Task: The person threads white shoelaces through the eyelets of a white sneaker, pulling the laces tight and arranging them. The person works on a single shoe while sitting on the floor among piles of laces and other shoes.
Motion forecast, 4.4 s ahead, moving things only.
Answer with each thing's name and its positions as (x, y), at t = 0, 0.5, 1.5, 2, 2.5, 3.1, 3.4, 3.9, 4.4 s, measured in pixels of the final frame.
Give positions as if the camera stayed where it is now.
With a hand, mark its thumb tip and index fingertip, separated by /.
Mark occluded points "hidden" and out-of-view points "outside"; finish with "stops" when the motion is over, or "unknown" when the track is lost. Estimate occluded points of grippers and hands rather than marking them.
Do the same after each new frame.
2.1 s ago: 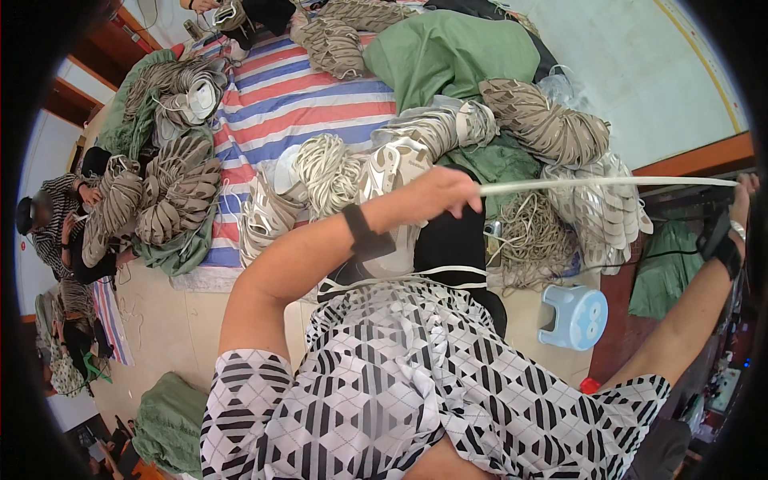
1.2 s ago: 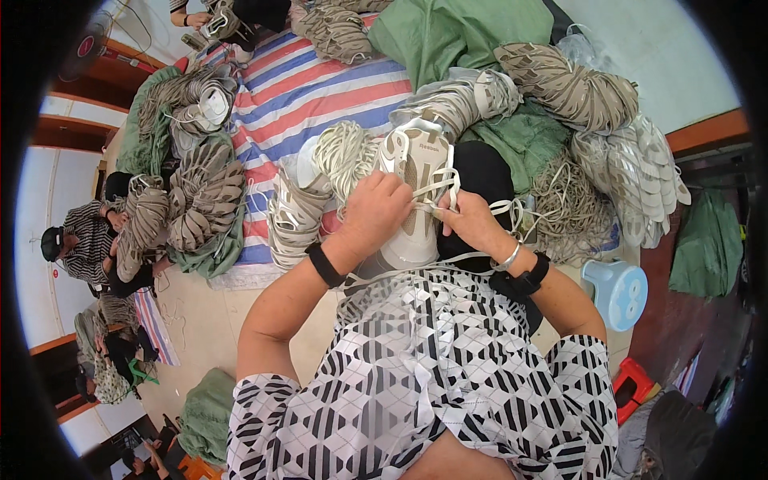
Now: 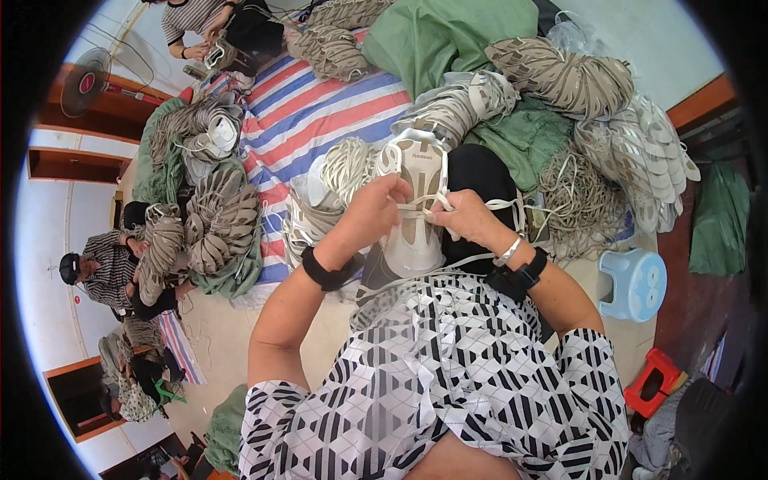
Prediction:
white shoelace: (426, 205) (445, 211) (424, 125) (433, 191) (417, 209) (422, 205) stops
left hand: (398, 204)/(408, 195) (422, 223)/(423, 212) (401, 219)/(394, 202) (395, 181)/(400, 175) (161, 270)/(160, 275) (381, 184)/(384, 189) (398, 209)/(396, 222) (399, 200)/(393, 204) (398, 204)/(394, 209)
right hand: (429, 217)/(439, 223) (454, 223)/(459, 225) (444, 55)/(454, 73) (485, 181)/(481, 174) (612, 250)/(611, 254) (446, 156)/(436, 138) (463, 166)/(458, 163) (468, 175)/(461, 170) (453, 202)/(454, 200)

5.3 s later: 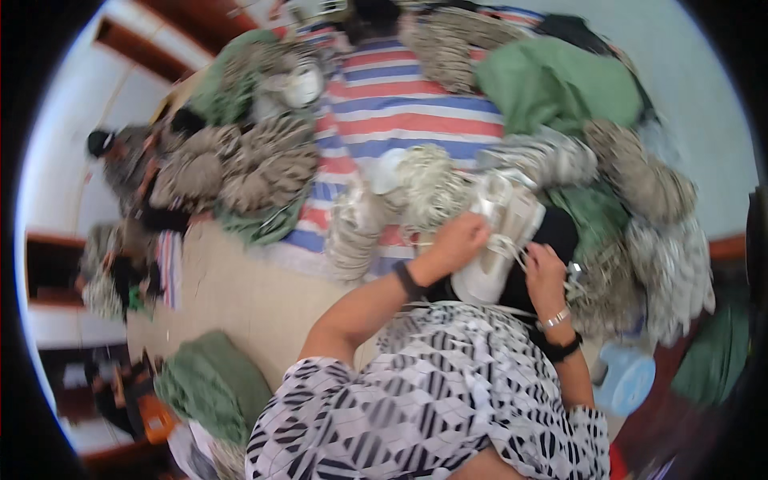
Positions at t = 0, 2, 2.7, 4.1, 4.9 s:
white shoelace: (505, 246) (505, 254) (491, 244) (501, 247) (532, 260)
left hand: (486, 232)/(480, 233) (483, 230)/(494, 220) (482, 229)/(488, 222) (500, 190)/(497, 188) (498, 196)/(495, 201)
right hand: (532, 258)/(528, 251) (514, 248)/(514, 245) (504, 241)/(508, 242) (509, 252)/(514, 251) (583, 217)/(571, 219)

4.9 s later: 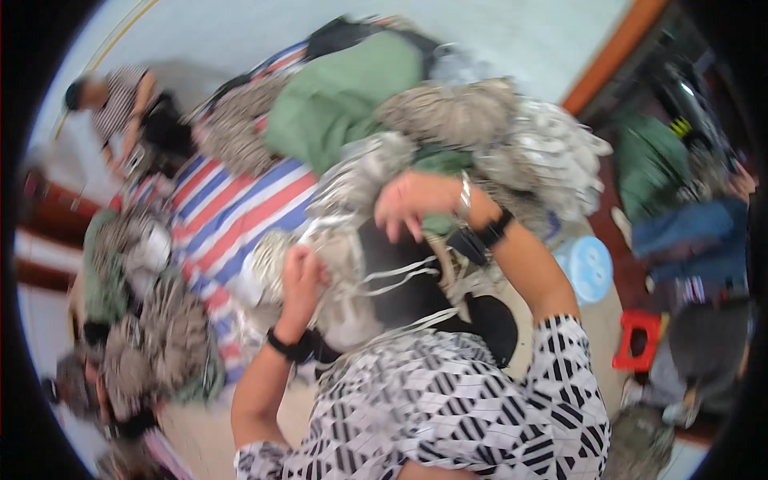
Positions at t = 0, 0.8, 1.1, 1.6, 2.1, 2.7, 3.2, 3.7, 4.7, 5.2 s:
white shoelace: (378, 280) (342, 280) (335, 286) (353, 280) (349, 277) (348, 276) (351, 276) (344, 276) (342, 279) (347, 284)
left hand: (312, 253)/(315, 256) (313, 224)/(317, 226) (111, 318)/(116, 316) (333, 281)/(334, 255) (309, 273)/(303, 268) (315, 287)/(308, 286) (328, 287)/(318, 285) (220, 238)/(220, 246) (283, 269)/(284, 258) (318, 284)/(326, 294)
right hand: (396, 211)/(391, 219) (358, 267)/(356, 276) (566, 212)/(561, 209) (388, 251)/(389, 259) (392, 244)/(389, 244) (375, 303)/(379, 301) (401, 263)/(403, 257) (374, 294)/(373, 294) (405, 236)/(403, 233) (375, 268)/(380, 267)

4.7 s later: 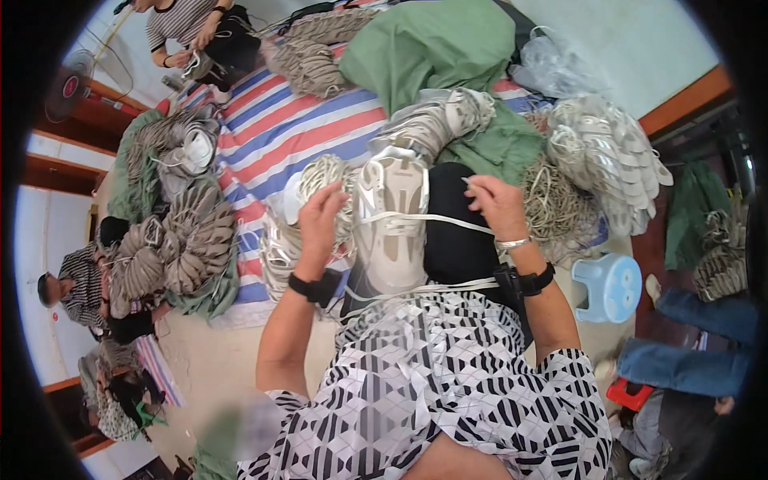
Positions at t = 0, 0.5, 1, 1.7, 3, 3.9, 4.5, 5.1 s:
white shoelace: (398, 217) (402, 223) (401, 225) (393, 225) (422, 213) (417, 218) (411, 210) (399, 210)
left hand: (336, 194)/(339, 183) (373, 216)/(378, 228) (371, 212)/(376, 225) (361, 215)/(372, 201) (399, 181)/(401, 176) (401, 227)/(403, 215) (384, 211)/(384, 208) (358, 200)/(356, 201)
right hand: (474, 189)/(472, 186) (435, 213)/(440, 214) (431, 216)/(433, 213) (414, 209)/(417, 208) (469, 99)/(452, 129) (474, 177)/(468, 184) (518, 177)/(514, 176) (430, 230)/(437, 241)

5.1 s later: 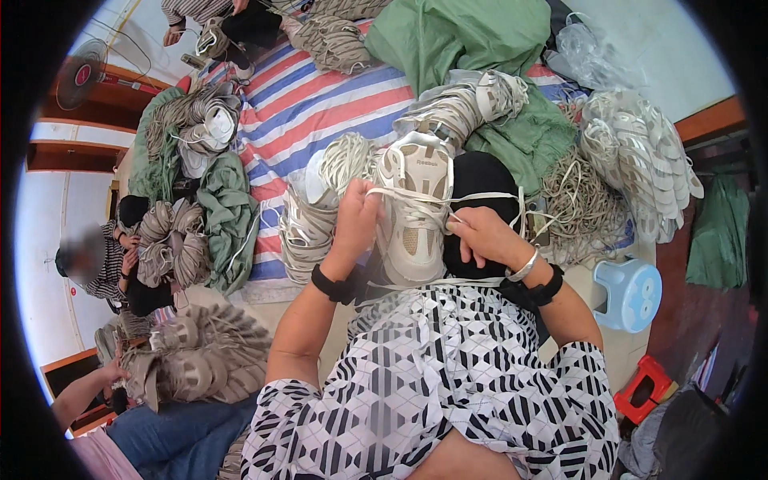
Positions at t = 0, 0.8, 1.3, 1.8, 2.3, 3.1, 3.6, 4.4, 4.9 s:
white shoelace: (420, 204) (418, 204) (416, 209) (419, 210) (433, 209) (418, 208) (419, 210) (426, 207) (434, 211)
left hand: (376, 190)/(375, 192) (257, 151)/(268, 148) (260, 192)/(271, 196) (370, 189)/(381, 198) (423, 201)/(417, 189) (373, 182)/(380, 178) (387, 196)/(396, 206) (395, 195)/(397, 207) (401, 195)/(400, 182)
right hand: (451, 227)/(458, 239) (477, 211)/(471, 216) (486, 218)/(486, 218) (511, 192)/(503, 173) (459, 204)/(464, 205) (454, 199)/(455, 198) (453, 197)/(450, 191) (473, 164)/(461, 162) (453, 179)/(442, 178)

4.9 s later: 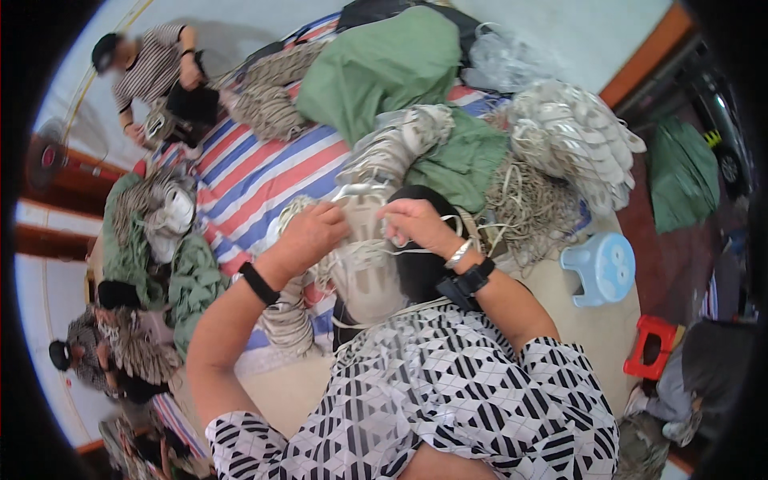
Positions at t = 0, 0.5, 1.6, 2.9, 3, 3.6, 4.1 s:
left hand: (345, 242)/(341, 231) (349, 222)/(347, 226) (355, 227)/(353, 226) (379, 237)/(378, 231) (384, 241)/(383, 236) (347, 227)/(343, 224) (350, 232)/(344, 233)
right hand: (389, 217)/(379, 218) (394, 211)/(385, 212) (386, 220)/(384, 221) (377, 211)/(379, 214) (376, 212)/(378, 215) (383, 219)/(383, 218) (374, 225)/(377, 224)

